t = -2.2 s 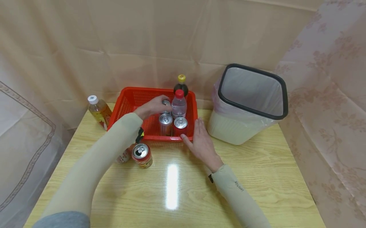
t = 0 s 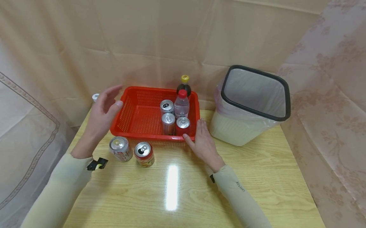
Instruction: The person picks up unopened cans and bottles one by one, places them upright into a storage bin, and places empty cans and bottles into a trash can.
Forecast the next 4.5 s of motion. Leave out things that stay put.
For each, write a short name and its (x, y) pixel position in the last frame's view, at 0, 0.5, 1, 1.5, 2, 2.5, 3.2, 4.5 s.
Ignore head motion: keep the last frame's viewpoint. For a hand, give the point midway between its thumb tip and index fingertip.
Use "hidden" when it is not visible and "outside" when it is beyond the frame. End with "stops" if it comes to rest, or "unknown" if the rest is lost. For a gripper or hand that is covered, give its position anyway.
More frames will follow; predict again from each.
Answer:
silver can with gold tab and red lettering: (121, 149) (121, 149) (121, 149) (121, 149) (121, 149) (121, 149) (121, 149) (111, 148)
left hand: (122, 94) (99, 108) (95, 122) (108, 133) (116, 139) (119, 140) (123, 142) (114, 141)

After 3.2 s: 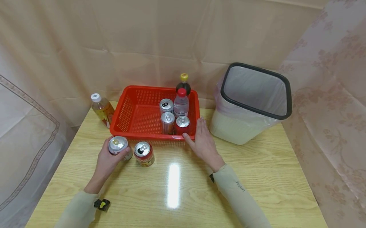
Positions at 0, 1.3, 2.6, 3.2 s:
silver can with gold tab and red lettering: (120, 149) (110, 148) (139, 104) (151, 91)
left hand: (122, 141) (113, 141) (144, 97) (155, 84)

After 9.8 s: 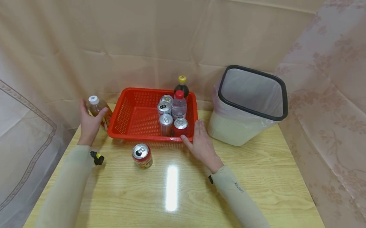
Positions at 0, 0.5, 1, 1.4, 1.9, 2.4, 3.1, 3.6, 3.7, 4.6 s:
amber tea bottle with white cap: (101, 112) (101, 112) (101, 112) (101, 112) (98, 111) (90, 106) (101, 101) (116, 103) (120, 104) (145, 116)
left hand: (94, 103) (99, 103) (101, 104) (101, 104) (96, 102) (86, 97) (100, 91) (118, 94) (121, 96) (149, 110)

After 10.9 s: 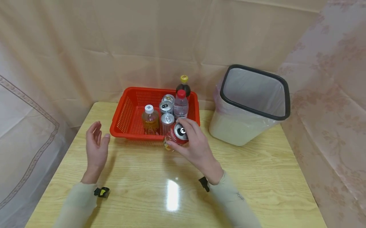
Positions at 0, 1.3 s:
open red and yellow can: (176, 136) (266, 90)
right hand: (173, 132) (269, 82)

